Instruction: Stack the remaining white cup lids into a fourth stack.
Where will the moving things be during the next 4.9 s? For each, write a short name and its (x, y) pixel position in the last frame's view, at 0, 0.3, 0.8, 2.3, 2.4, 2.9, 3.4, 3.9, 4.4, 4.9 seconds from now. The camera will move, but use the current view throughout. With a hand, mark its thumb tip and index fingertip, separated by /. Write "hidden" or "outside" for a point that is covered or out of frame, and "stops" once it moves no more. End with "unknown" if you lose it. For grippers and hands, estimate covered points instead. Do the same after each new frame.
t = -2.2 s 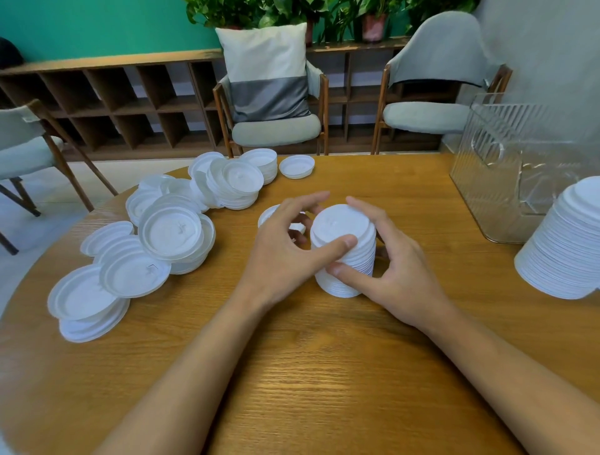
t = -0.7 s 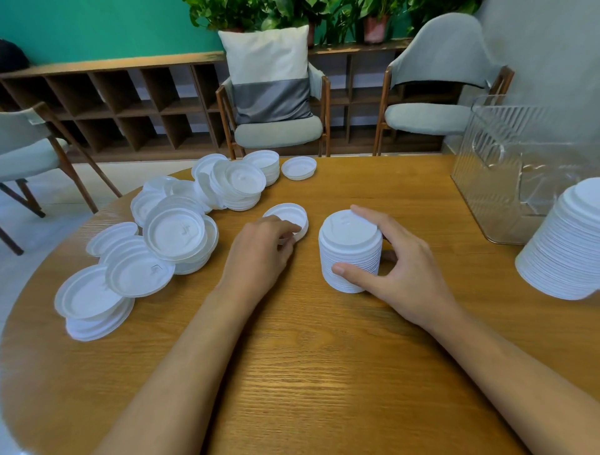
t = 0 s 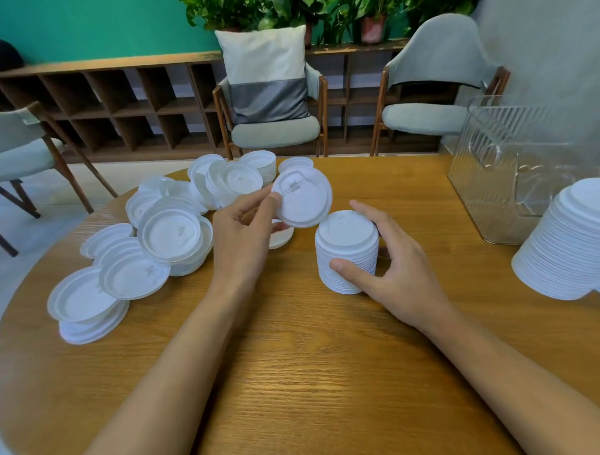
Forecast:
white cup lid: (302, 196) (335, 220) (345, 229) (348, 231) (348, 231) (348, 231) hidden hidden hidden hidden
white cup lid: (279, 236) (279, 236) (279, 236) (295, 201) (297, 193) (325, 204) (339, 224) (343, 227) stops
left hand: (275, 197)/(284, 190) (305, 210)/(311, 198) (351, 242)/(336, 205) (291, 202)/(286, 193) (291, 204)/(279, 186) (310, 216)/(309, 180) (334, 231)/(325, 193) (351, 241)/(336, 203) (353, 246)/(336, 215) (355, 247)/(345, 212)
right hand: (336, 266)/(351, 204) (334, 266)/(358, 190) (335, 263)/(351, 200) (337, 263)/(349, 208) (336, 262)/(348, 208) (336, 262)/(357, 188) (337, 263)/(351, 202) (333, 268)/(350, 200) (328, 280)/(344, 213) (329, 280)/(346, 213)

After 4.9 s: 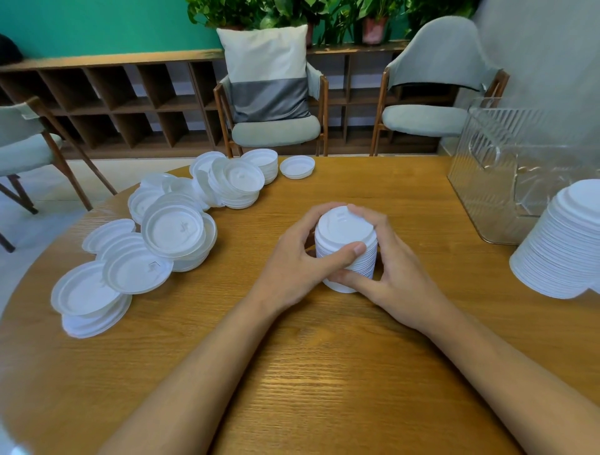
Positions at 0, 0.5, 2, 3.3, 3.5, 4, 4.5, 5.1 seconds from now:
stack of white cup lids: (347, 261) (318, 267) (300, 278) (349, 263) (350, 265) (348, 269) stops
white cup lid: (346, 229) (316, 235) (316, 235) hidden hidden hidden hidden hidden
white cup lid: hidden hidden (209, 268) (338, 229) (341, 233) (341, 235) (341, 234) (346, 237)
left hand: (357, 245)/(347, 210) (279, 237)/(282, 220) (233, 271)/(218, 238) (328, 222)/(322, 218) (331, 231)/(327, 207) (358, 250)/(335, 216) (360, 247)/(333, 214) (368, 255)/(340, 217)
right hand: (331, 277)/(348, 211) (302, 288)/(317, 217) (283, 299)/(300, 225) (337, 273)/(353, 205) (336, 276)/(350, 211) (333, 278)/(350, 209) (331, 273)/(356, 203) (338, 282)/(348, 222)

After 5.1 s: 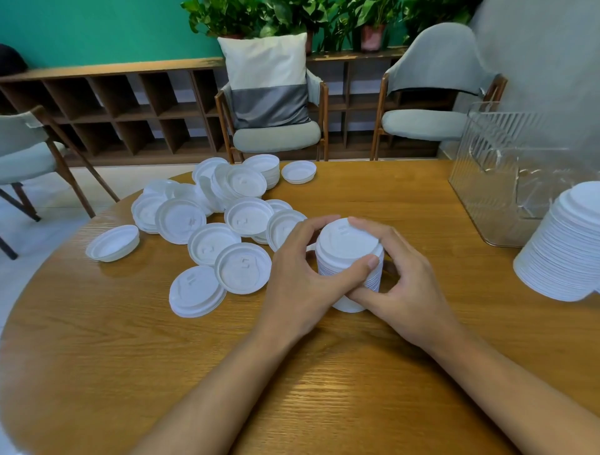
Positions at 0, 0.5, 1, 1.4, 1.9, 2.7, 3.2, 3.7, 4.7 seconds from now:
stack of white cup lids: (351, 276) (358, 262) (360, 261) (361, 261) (361, 263) (350, 274) (348, 274) (362, 262) (365, 262)
white cup lid: (349, 241) (361, 234) (361, 234) (361, 234) (361, 234) hidden hidden hidden hidden
white cup lid: (285, 228) (285, 228) (295, 231) (298, 221) (324, 217) (348, 238) (348, 241) (363, 233) (363, 233)
white cup lid: hidden hidden hidden (309, 237) (309, 237) (309, 237) (309, 237) (292, 231) (298, 209)
left hand: (371, 258)/(342, 221) (304, 232)/(306, 225) (298, 257)/(308, 247) (302, 240)/(292, 190) (311, 228)/(304, 192) (358, 251)/(337, 215) (362, 257)/(343, 221) (306, 258)/(309, 237) (308, 232)/(285, 173)
right hand: (341, 286)/(350, 226) (342, 283)/(359, 218) (344, 280)/(361, 218) (349, 267)/(362, 219) (349, 269)/(370, 202) (337, 281)/(357, 207) (334, 291)/(350, 218) (345, 278)/(367, 210) (351, 265)/(373, 202)

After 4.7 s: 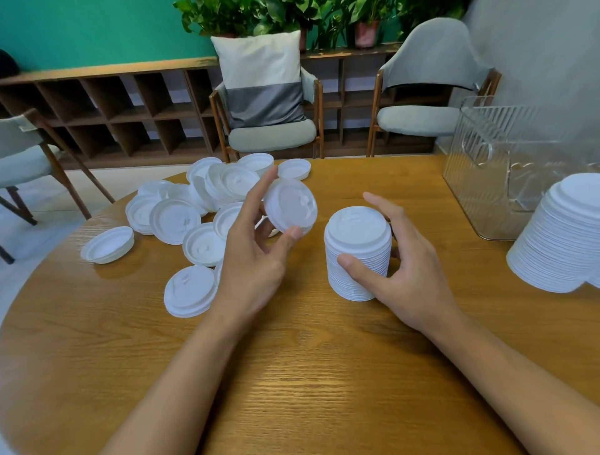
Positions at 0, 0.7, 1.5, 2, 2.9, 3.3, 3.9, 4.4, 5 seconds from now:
stack of white cup lids: (358, 258) (353, 264) (343, 272) (343, 273) (349, 262) (349, 262) (349, 263) (343, 269) (338, 274)
white cup lid: (291, 206) (336, 223) (341, 235) (341, 238) (348, 233) (348, 233) (348, 233) hidden hidden
white cup lid: (231, 270) (231, 270) (231, 270) (231, 270) (273, 257) (285, 233) (301, 215) (334, 235) (329, 241)
left hand: (301, 229)/(277, 171) (335, 240)/(320, 201) (356, 250)/(329, 213) (362, 254)/(325, 217) (296, 261)/(302, 243) (293, 244)/(292, 201) (279, 221)/(281, 192) (317, 227)/(324, 208) (340, 252)/(326, 213)
right hand: (344, 261)/(365, 198) (339, 267)/(354, 204) (332, 277)/(350, 204) (330, 286)/(343, 219) (334, 280)/(349, 215) (335, 279)/(349, 214) (338, 269)/(350, 212) (333, 274)/(345, 207) (328, 284)/(339, 218)

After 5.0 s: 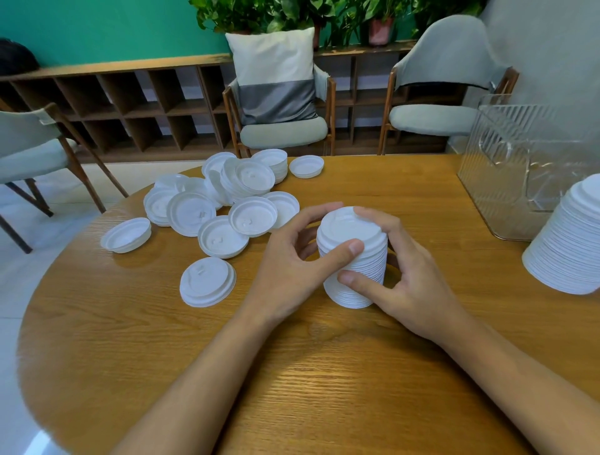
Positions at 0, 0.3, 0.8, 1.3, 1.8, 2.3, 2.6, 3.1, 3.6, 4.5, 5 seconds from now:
stack of white cup lids: (353, 267) (353, 267) (355, 271) (329, 266) (308, 266) (315, 268) (316, 271) (315, 271) (316, 262) (340, 251) (339, 249)
white cup lid: (352, 232) (352, 231) (352, 234) (303, 240) (303, 240) hidden hidden hidden hidden hidden hidden
white cup lid: (207, 281) (207, 281) (207, 281) (207, 281) (203, 276) (288, 218) (302, 227) (302, 229) (318, 222) stops
white cup lid: (253, 216) (253, 216) (253, 216) (253, 216) (253, 216) (253, 216) (253, 216) (253, 216) (253, 216) (272, 205) (277, 202)
left hand: (357, 246)/(342, 208) (354, 248)/(344, 208) (359, 250)/(346, 209) (251, 274)/(238, 240) (239, 281)/(210, 246) (305, 234)/(274, 180) (316, 249)/(291, 185) (322, 243)/(299, 191) (281, 217)/(288, 199) (276, 224)/(268, 220) (249, 205)/(256, 184)
right hand: (343, 277)/(356, 212) (343, 276)/(359, 206) (338, 287)/(356, 221) (312, 284)/(330, 219) (293, 277)/(311, 219) (302, 271)/(323, 202) (303, 267)/(332, 192) (306, 269)/(319, 203) (301, 283)/(318, 214) (321, 264)/(345, 204) (319, 259)/(345, 202)

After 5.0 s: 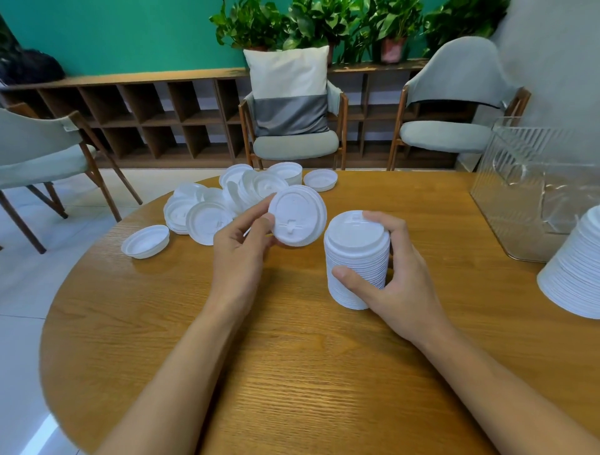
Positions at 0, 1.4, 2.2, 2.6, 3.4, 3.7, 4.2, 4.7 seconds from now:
stack of white cup lids: (357, 265) (355, 273) (359, 265) (364, 261) (372, 260) (370, 262) (365, 269) (364, 271)
white cup lid: (297, 216) (355, 231) (368, 228) (368, 228) (368, 228) (368, 228) hidden hidden
white cup lid: (291, 223) (291, 223) (291, 223) (292, 219) (320, 204) (332, 200) (358, 225) (362, 228)
left hand: (269, 217)/(276, 197) (350, 250)/(346, 194) (338, 211)/(342, 193) (298, 239)/(304, 224) (305, 199)/(305, 188) (306, 195)/(312, 188) (344, 235)/(354, 197) (368, 239)/(363, 205)
right hand: (337, 273)/(364, 219) (348, 267)/(362, 210) (348, 282)/(364, 218) (351, 275)/(371, 213) (358, 260)/(381, 215) (358, 258)/(379, 213) (357, 258)/(372, 206) (354, 261)/(374, 208)

